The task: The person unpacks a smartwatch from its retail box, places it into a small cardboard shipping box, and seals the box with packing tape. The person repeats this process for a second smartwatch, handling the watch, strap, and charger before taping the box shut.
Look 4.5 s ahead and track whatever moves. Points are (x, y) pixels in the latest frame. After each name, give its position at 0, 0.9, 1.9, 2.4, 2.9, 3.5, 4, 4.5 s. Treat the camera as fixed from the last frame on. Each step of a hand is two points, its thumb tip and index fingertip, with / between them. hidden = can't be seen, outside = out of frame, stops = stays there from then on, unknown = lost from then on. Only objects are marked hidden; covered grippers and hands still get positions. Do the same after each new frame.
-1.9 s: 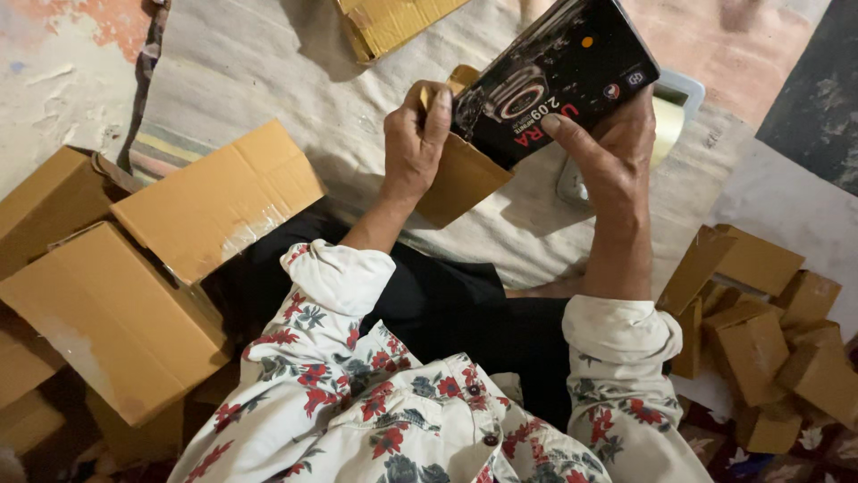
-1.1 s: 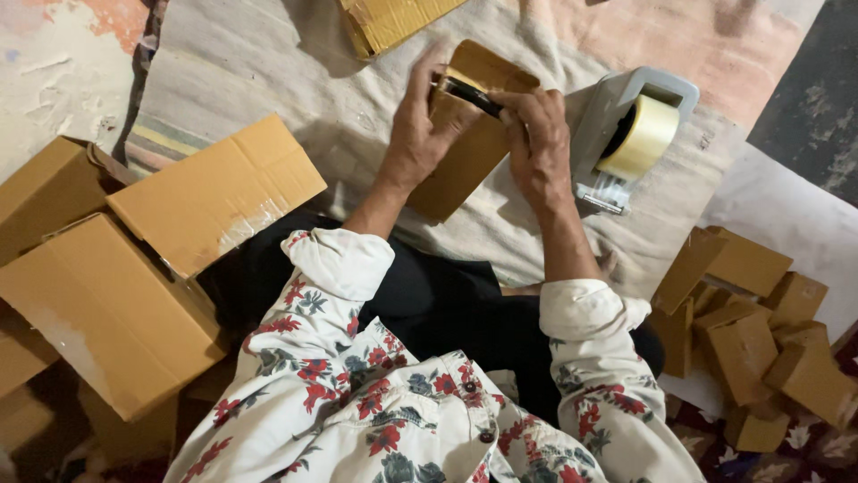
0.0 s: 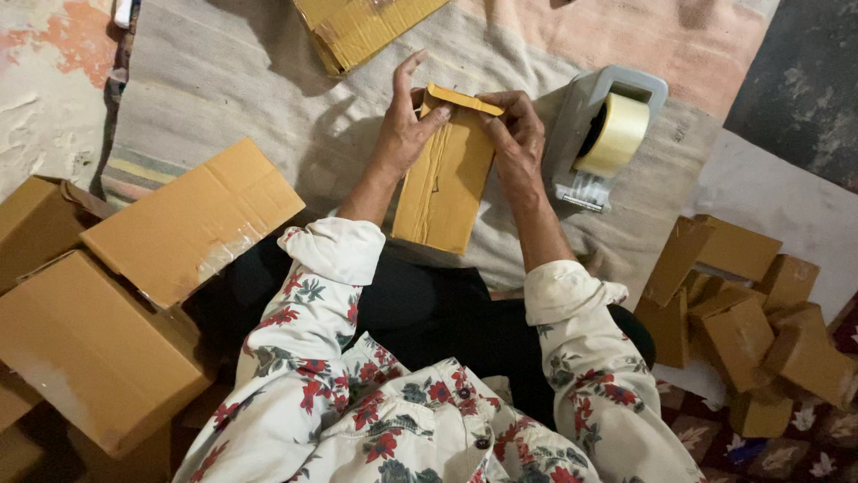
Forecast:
small flat cardboard shipping box: (445, 174) (477, 258) (480, 225) (429, 201) (430, 179) (425, 187) stops
strip of clear packing tape: hidden hidden (577, 204) (536, 224) (476, 200) (429, 180) hidden hidden
left hand: (448, 108)/(427, 65) (522, 207)/(521, 199) (504, 169)/(501, 158) (433, 136)/(429, 121) (428, 143)/(417, 121) (420, 176)/(413, 148) (440, 167)/(419, 148) (416, 147)/(417, 160)
right hand: (486, 118)/(486, 104) (607, 187)/(614, 189) (576, 211)/(573, 225) (547, 197)/(549, 210) (492, 197)/(490, 205) (435, 176)/(439, 187) (435, 177)/(443, 188) (426, 190)/(442, 202)

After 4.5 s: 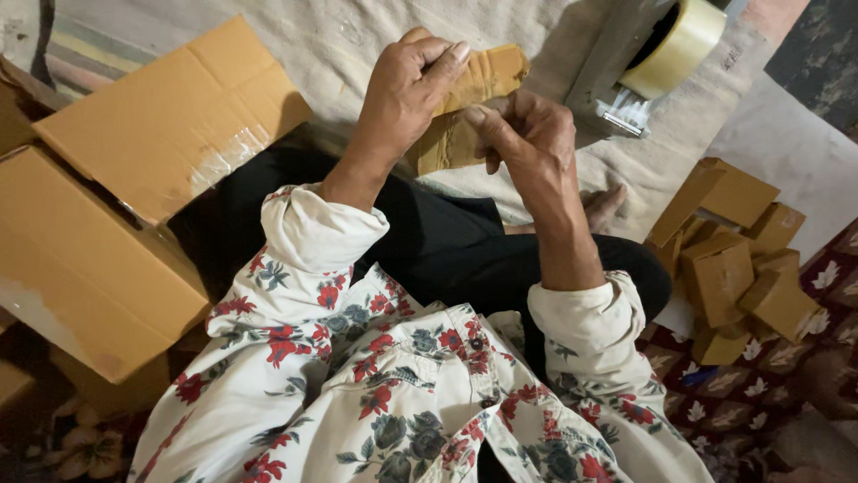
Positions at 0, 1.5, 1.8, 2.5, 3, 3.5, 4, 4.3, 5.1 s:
small flat cardboard shipping box: (463, 110) (476, 112) (474, 112) (456, 75) (483, 95) (498, 92) (490, 99) (482, 90) (489, 79)
left hand: (466, 50)/(459, 69) (489, 103)/(478, 70) (489, 92)/(468, 57) (463, 35)/(425, 18) (451, 29)/(429, 4) (452, 18)/(443, 9) (500, 96)/outside (506, 85)/(448, 6) (473, 34)/(441, 7)
right hand: (472, 111)/(486, 129) (481, 113)/(477, 127) (488, 155)/(510, 167) (462, 132)/(503, 114) (556, 92)/(556, 88) (590, 83)/(561, 77) (576, 89)/(546, 93) (517, 75)/(551, 93) (541, 59)/(556, 69)

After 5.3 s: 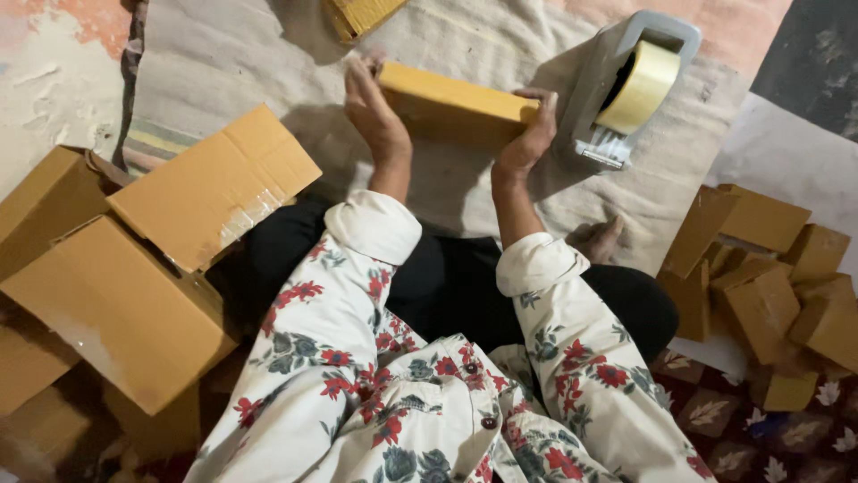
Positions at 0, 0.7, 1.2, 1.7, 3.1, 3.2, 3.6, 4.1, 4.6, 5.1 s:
small flat cardboard shipping box: (456, 107) (461, 116) (467, 113) (463, 126) (781, 336) (781, 350) (702, 423) hidden hidden hidden
left hand: (371, 70)/(379, 60) (441, 94)/(399, 92) (448, 68)/(412, 98) (436, 79)/(396, 84) (469, 304)/(470, 291) (436, 302)/(438, 289) (441, 311)/(436, 302) (425, 259)/(421, 247) (325, 7)/(323, 7) outside
right hand: (547, 104)/(523, 98) (451, 115)/(532, 93) (485, 97)/(549, 100) (521, 95)/(543, 102) (829, 389)/(808, 387) (819, 402)/(800, 400) (777, 393)/(763, 389) (769, 290)/(755, 282) (448, 139)/(463, 122) (441, 131)/(455, 118)

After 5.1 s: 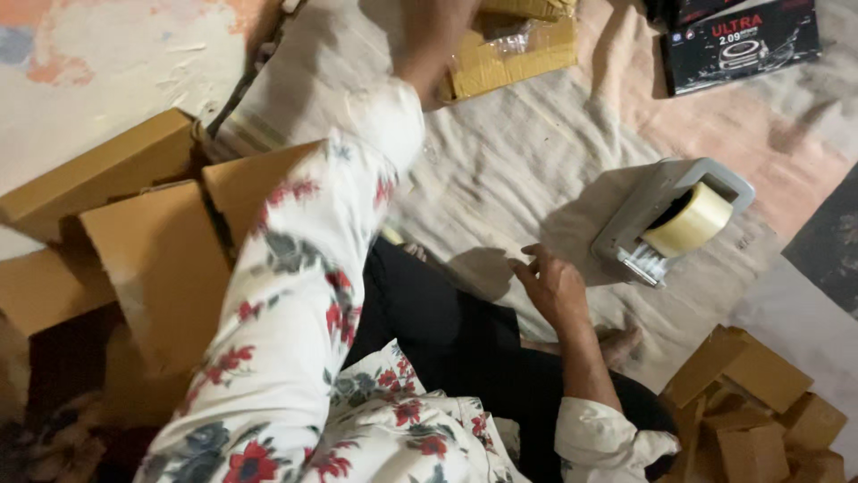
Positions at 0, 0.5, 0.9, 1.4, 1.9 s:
open empty cardboard box: hidden hidden (485, 43) (440, 145) (500, 217)
left hand: (482, 21)/(474, 25) (498, 24)/(494, 18) (483, 121)/(482, 113) (416, 215)/(407, 209) (501, 306)/(475, 286)
right hand: (513, 263)/(526, 252) (510, 254)/(523, 241) (520, 246)/(535, 242) (517, 257)/(531, 244) (527, 253)/(539, 243)

